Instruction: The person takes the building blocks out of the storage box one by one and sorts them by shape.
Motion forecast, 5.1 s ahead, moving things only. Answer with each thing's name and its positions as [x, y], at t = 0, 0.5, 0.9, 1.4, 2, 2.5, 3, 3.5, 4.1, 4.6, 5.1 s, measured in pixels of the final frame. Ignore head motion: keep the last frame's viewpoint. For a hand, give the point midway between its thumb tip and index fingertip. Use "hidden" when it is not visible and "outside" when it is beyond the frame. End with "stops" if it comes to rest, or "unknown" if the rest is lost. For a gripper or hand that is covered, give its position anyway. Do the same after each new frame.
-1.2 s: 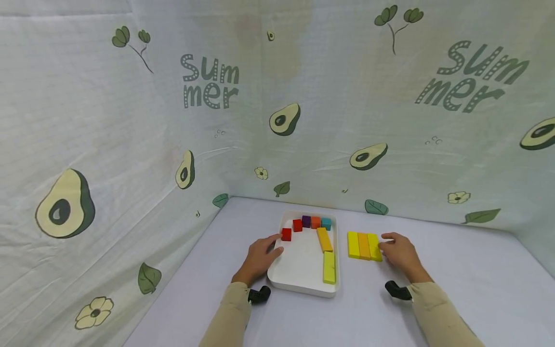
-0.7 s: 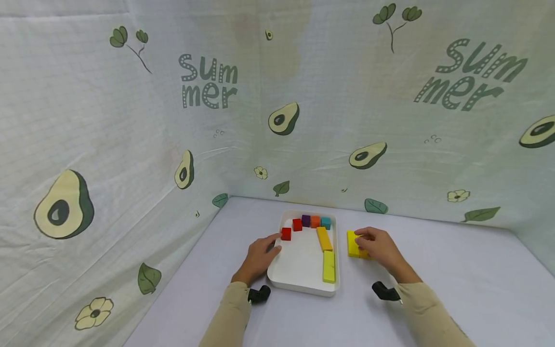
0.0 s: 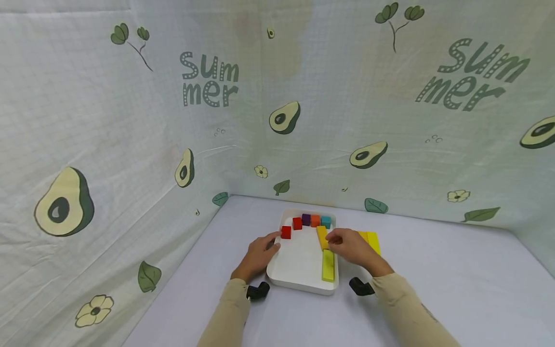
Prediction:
light yellow rectangular block: [328, 265] [328, 265] [327, 266] [321, 266] [308, 264] [307, 262] [307, 261] [306, 243] [314, 237] [319, 235] [330, 232]
right hand: [330, 247] [325, 258] [325, 267] [319, 265] [311, 262] [313, 265] [312, 265] [309, 250] [314, 242] [317, 240] [332, 233]

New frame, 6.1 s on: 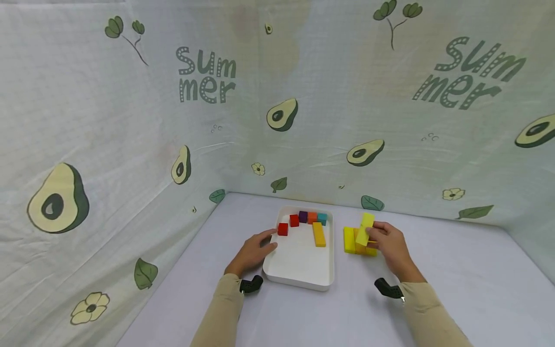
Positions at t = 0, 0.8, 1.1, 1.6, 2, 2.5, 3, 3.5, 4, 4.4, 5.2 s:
light yellow rectangular block: [365, 229] [385, 236] [388, 240] [385, 243] [382, 243] stops
right hand: [373, 226] [396, 230] [400, 234] [396, 238] [391, 239] [389, 238] [392, 243] [380, 228] [342, 223] [330, 220] [316, 233]

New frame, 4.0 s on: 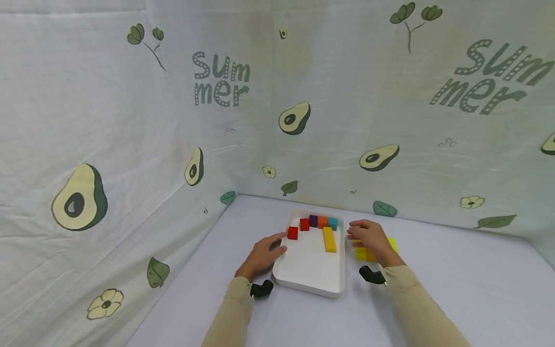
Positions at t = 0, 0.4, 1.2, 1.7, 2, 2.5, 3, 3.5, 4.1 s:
orange-yellow rectangular block: [330, 239] [330, 239] [324, 242] [320, 243] [319, 243] [319, 243] [319, 243] [319, 242] [318, 234]
right hand: [353, 228] [341, 225] [326, 237] [322, 241] [320, 241] [320, 240] [319, 241] [320, 236] [321, 228]

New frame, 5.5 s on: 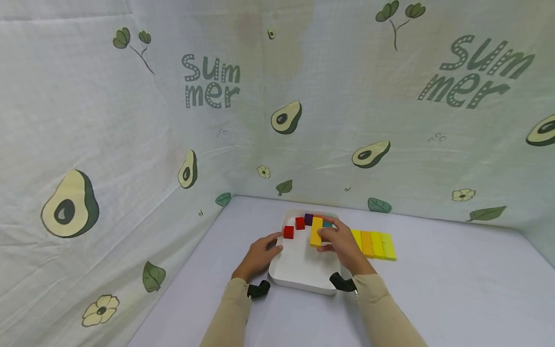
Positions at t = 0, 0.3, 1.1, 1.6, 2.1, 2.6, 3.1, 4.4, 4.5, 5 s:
orange-yellow rectangular block: [317, 231] [320, 233] [340, 239] [358, 239] [369, 239] [382, 238] [396, 243] [401, 246] stops
right hand: [323, 226] [328, 226] [347, 232] [367, 231] [379, 230] [393, 231] [409, 238] [413, 244] stops

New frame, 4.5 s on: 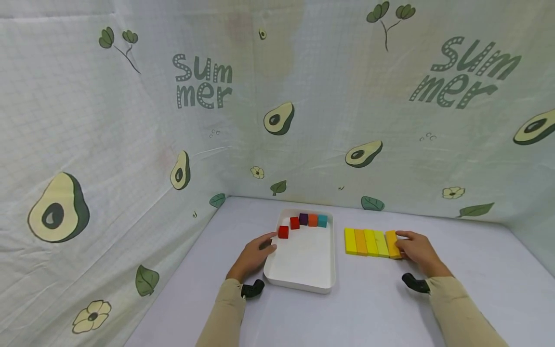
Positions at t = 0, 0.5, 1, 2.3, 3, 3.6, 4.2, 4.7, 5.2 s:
right hand: [404, 241] [403, 244] [405, 246] [372, 225] [331, 221] [297, 229] [287, 231] [287, 236] [294, 232]

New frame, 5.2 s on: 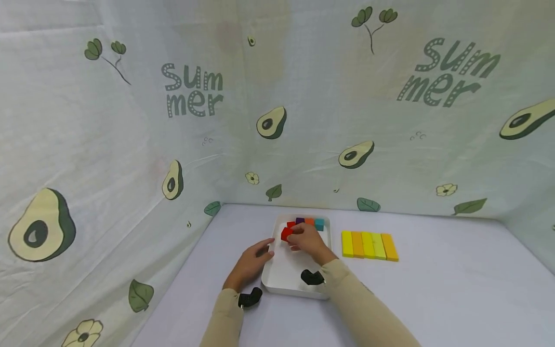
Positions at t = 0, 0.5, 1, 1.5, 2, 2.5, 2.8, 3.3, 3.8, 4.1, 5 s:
red cube: [287, 234] [304, 228] [327, 232] [341, 237] [351, 243] [357, 249] [355, 254] [352, 261] [352, 265] stops
right hand: [290, 237] [308, 228] [332, 230] [348, 236] [359, 242] [363, 247] [360, 256] [359, 264] [359, 267] stops

